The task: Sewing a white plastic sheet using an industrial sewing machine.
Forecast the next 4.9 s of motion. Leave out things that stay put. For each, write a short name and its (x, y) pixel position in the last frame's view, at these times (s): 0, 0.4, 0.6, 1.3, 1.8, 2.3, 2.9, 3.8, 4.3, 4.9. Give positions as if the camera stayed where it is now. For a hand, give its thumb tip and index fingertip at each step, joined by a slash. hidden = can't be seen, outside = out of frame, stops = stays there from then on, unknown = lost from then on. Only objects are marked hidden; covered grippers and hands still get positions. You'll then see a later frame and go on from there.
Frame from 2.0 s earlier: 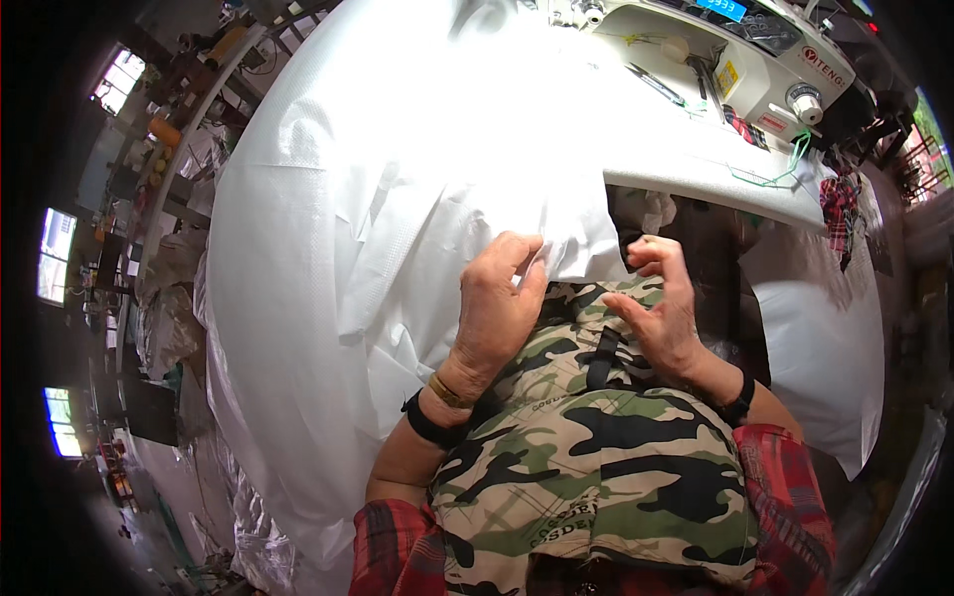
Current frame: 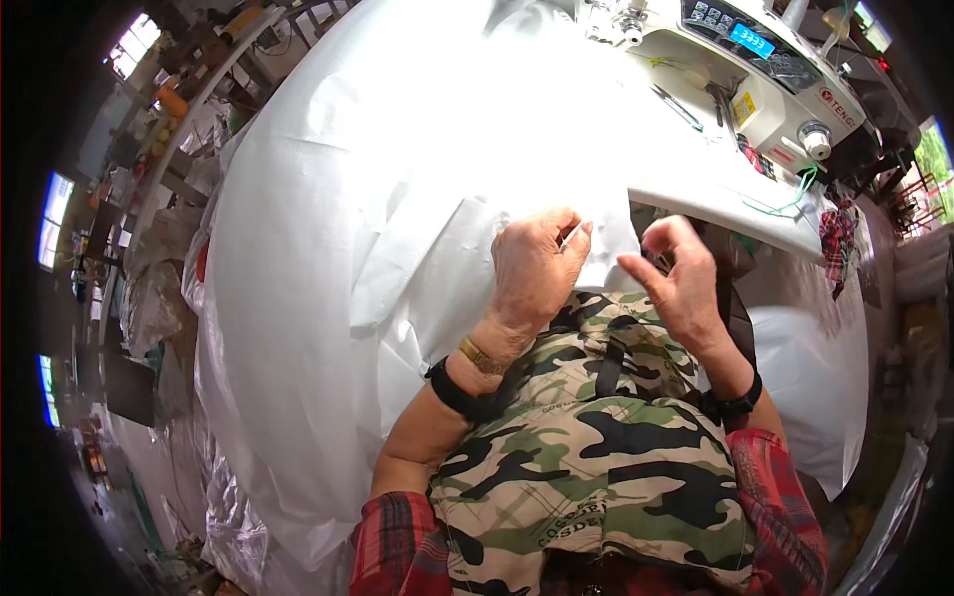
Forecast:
white woven plastic sheet: (388, 231) (387, 228) (387, 231) (383, 235) (382, 235) (320, 214) (381, 183) (397, 199) (388, 198) (388, 179)
left hand: (588, 227)/(576, 235) (584, 238)/(578, 238) (574, 252)/(575, 244) (560, 258)/(557, 278) (569, 262)/(558, 290) (545, 191)/(541, 196) (559, 293)/(564, 282) (629, 279)/(623, 290) (613, 298)/(611, 305) (590, 237)/(589, 244)
right hand: (626, 254)/(651, 241) (598, 266)/(608, 261) (589, 273)/(599, 267) (572, 293)/(586, 295) (575, 305)/(573, 294) (499, 185)/(494, 186) (609, 158)/(596, 169) (601, 117)/(600, 115) (597, 129)/(603, 124) (585, 108)/(585, 107)

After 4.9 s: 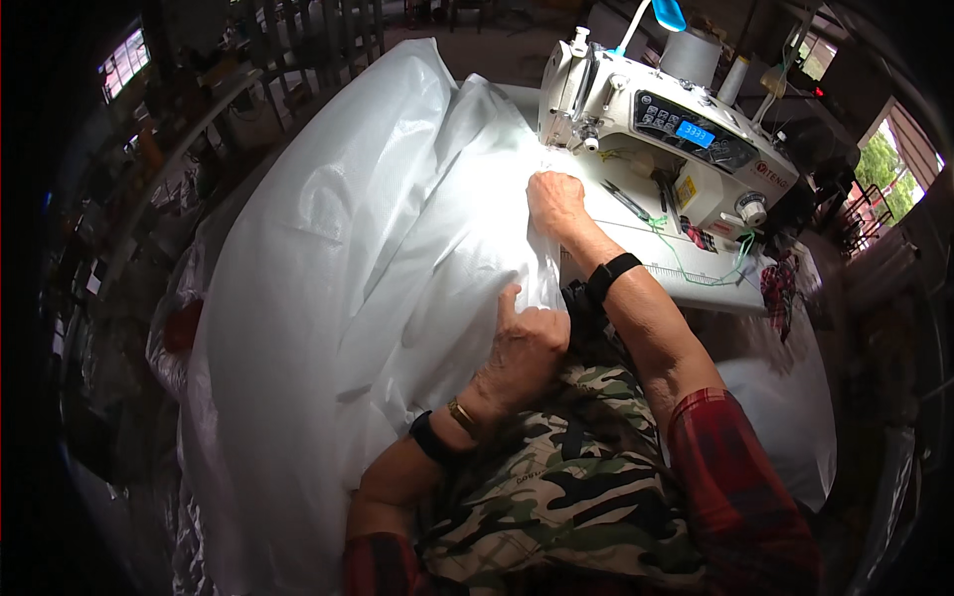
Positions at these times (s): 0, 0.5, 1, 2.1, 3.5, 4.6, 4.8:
white woven plastic sheet: (365, 276) (359, 272) (360, 266) (356, 264) (350, 260) (365, 239) (363, 238)
left hand: (553, 330)/(553, 336) (550, 295)/(554, 302) (561, 286)/(558, 291) (559, 267)/(555, 271) (549, 241)/(543, 238) (551, 239)/(544, 228) (551, 239)/(544, 229)

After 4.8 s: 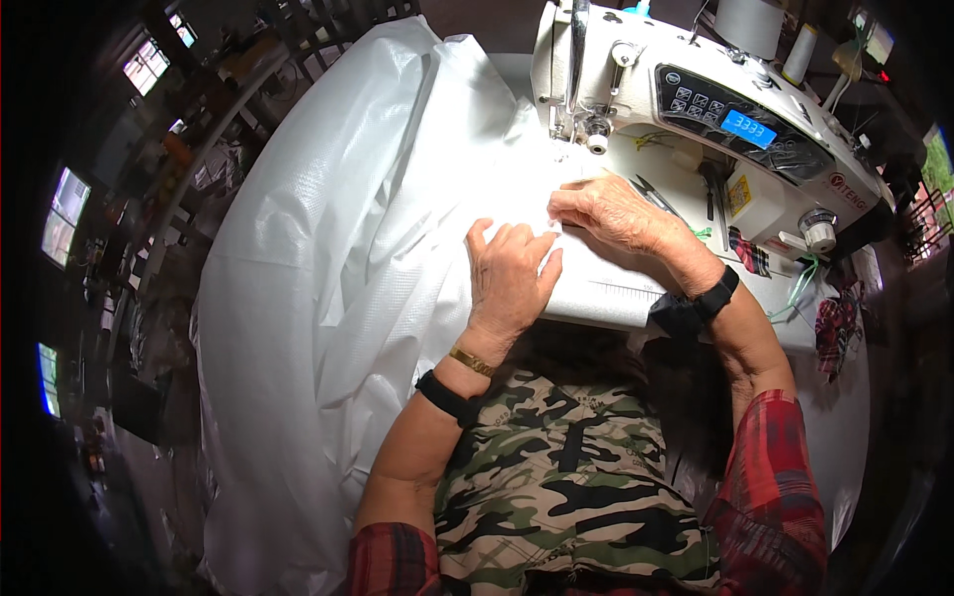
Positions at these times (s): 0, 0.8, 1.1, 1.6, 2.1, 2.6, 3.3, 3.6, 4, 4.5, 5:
white woven plastic sheet: (343, 261) (340, 263) (339, 267) (340, 267) (339, 274) (344, 246) (348, 252) (348, 250) (351, 241) (342, 239) (348, 234)
left hand: (559, 254)/(552, 239) (556, 254)/(556, 243) (557, 256)/(557, 244) (558, 260)/(552, 246) (555, 275)/(551, 260) (556, 272)/(554, 247) (552, 274)/(543, 258) (545, 260)/(535, 250) (552, 248)/(551, 248) (498, 226)/(507, 199) (538, 259)/(549, 238)
right hand: (561, 220)/(565, 214) (567, 225)/(565, 219) (569, 219)/(564, 211) (567, 225)/(566, 217) (580, 237)/(566, 222) (577, 232)/(563, 218) (576, 223)/(564, 199) (575, 221)/(561, 200) (578, 222)/(563, 201) (572, 235)/(560, 217) (574, 225)/(566, 217)

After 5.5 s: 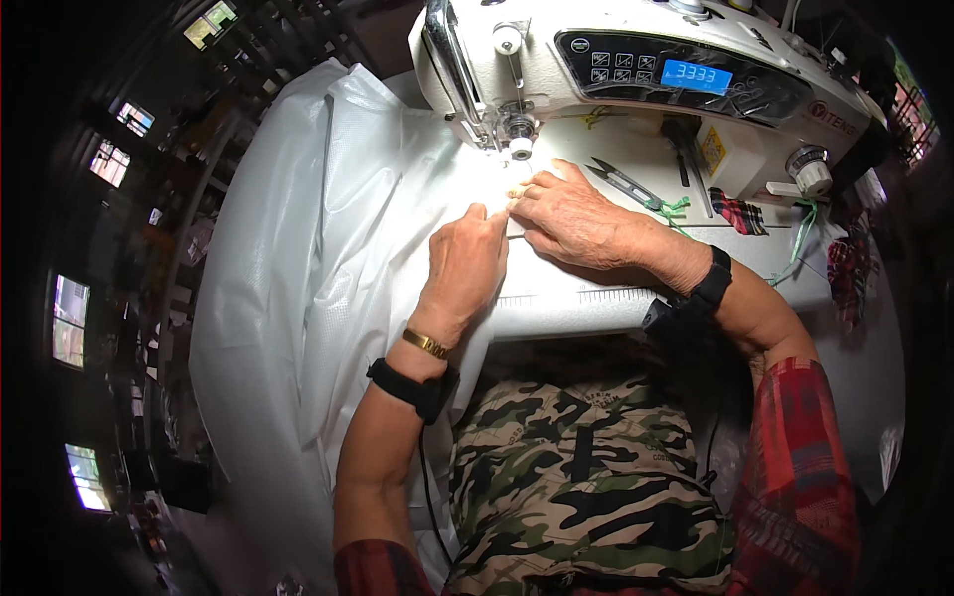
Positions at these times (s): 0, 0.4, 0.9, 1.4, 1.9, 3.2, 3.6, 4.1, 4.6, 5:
white woven plastic sheet: (320, 283) (321, 283) (315, 290) (317, 291) (317, 290) (306, 310) (308, 314) (313, 367) (324, 380) (334, 408)
metal thread snips with green cord: (628, 185) (628, 185) (628, 185) (628, 185) (628, 185) (514, 190) (502, 200) (629, 185) stops
left hand: (500, 237)/(502, 222) (500, 223)/(502, 217) (503, 213)/(501, 210) (504, 217)/(502, 217) (504, 235)/(505, 228) (446, 214)/(423, 176) (448, 207)/(426, 169) (495, 222)/(460, 202) outside (383, 535)/(356, 525)
right hand: (529, 230)/(521, 215) (533, 210)/(528, 206) (528, 189)/(524, 187) (524, 150)/(520, 155) (525, 154)/(520, 161) (510, 200)/(525, 186) (506, 211)/(520, 204) (527, 209)/(515, 168) (385, 195)/(412, 139) (385, 218)/(390, 165)

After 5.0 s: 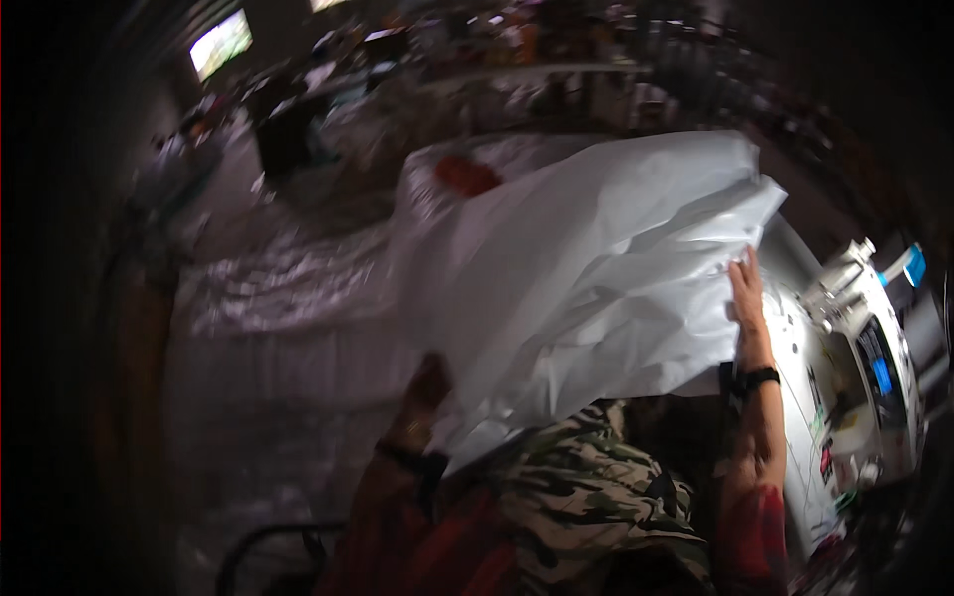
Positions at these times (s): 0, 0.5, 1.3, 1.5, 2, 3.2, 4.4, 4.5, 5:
white woven plastic sheet: (581, 283) (604, 258) (127, 371) (83, 453) hidden hidden hidden hidden hidden
white woven plastic sheet: hidden (415, 330) (415, 330) (415, 330) (415, 330) (448, 280) (536, 329) (542, 333) (581, 343)
left hand: (463, 369)/(452, 338) (584, 345)/(592, 333) (178, 361)/(176, 358) (209, 340)/(207, 341) (516, 300)/(503, 276) (503, 267)/(502, 271) (626, 434)/(625, 423) (652, 443)/(652, 423) (657, 430)/(650, 430)
right hand: (724, 264)/(743, 247) (584, 397)/(570, 374) (711, 280)/(700, 271) (702, 288)/(693, 279) (708, 301)/(699, 292) (699, 312)/(691, 306) (662, 414)/(652, 418) (663, 414)/(651, 422) (675, 417)/(660, 432)

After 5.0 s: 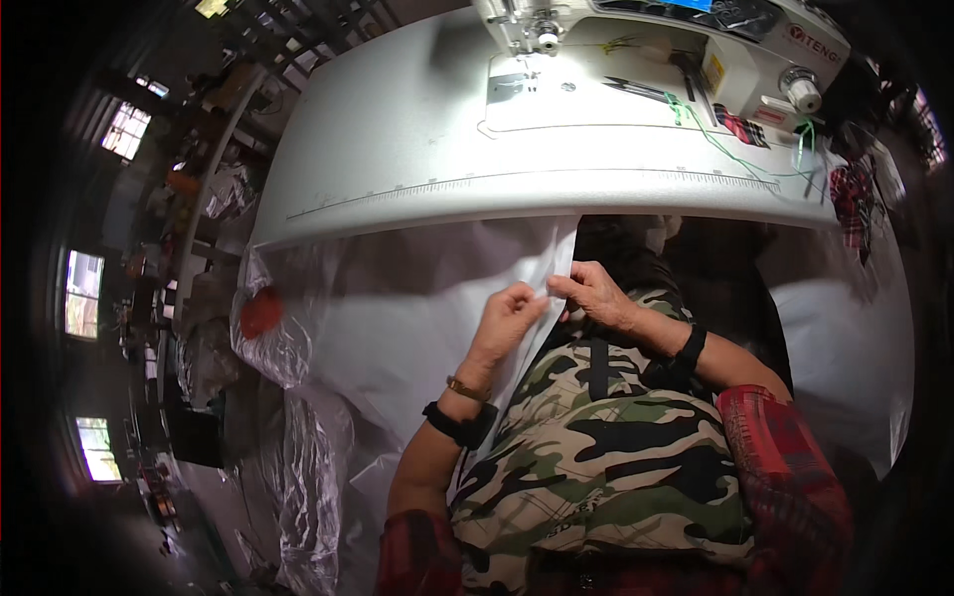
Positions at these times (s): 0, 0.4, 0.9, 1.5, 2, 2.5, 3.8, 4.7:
white woven plastic sheet: (425, 320) (434, 314) (401, 307) (346, 205) (475, 280) (507, 254) (403, 296) (413, 288)
left hand: (550, 307)/(544, 314) (517, 311)/(513, 307) (103, 287)/(92, 268) (137, 232)/(131, 222) (185, 87)/(178, 78) (360, 162)/(349, 148) (325, 330)/(314, 329) (282, 318)/(288, 319)
right hand: (549, 278)/(559, 297) (577, 240)/(566, 243) (731, 246)/(733, 253) (643, 303)/(625, 258) (730, 356)/(734, 373) (718, 321)/(731, 333) (415, 160)/(411, 145) (435, 158)/(416, 146)

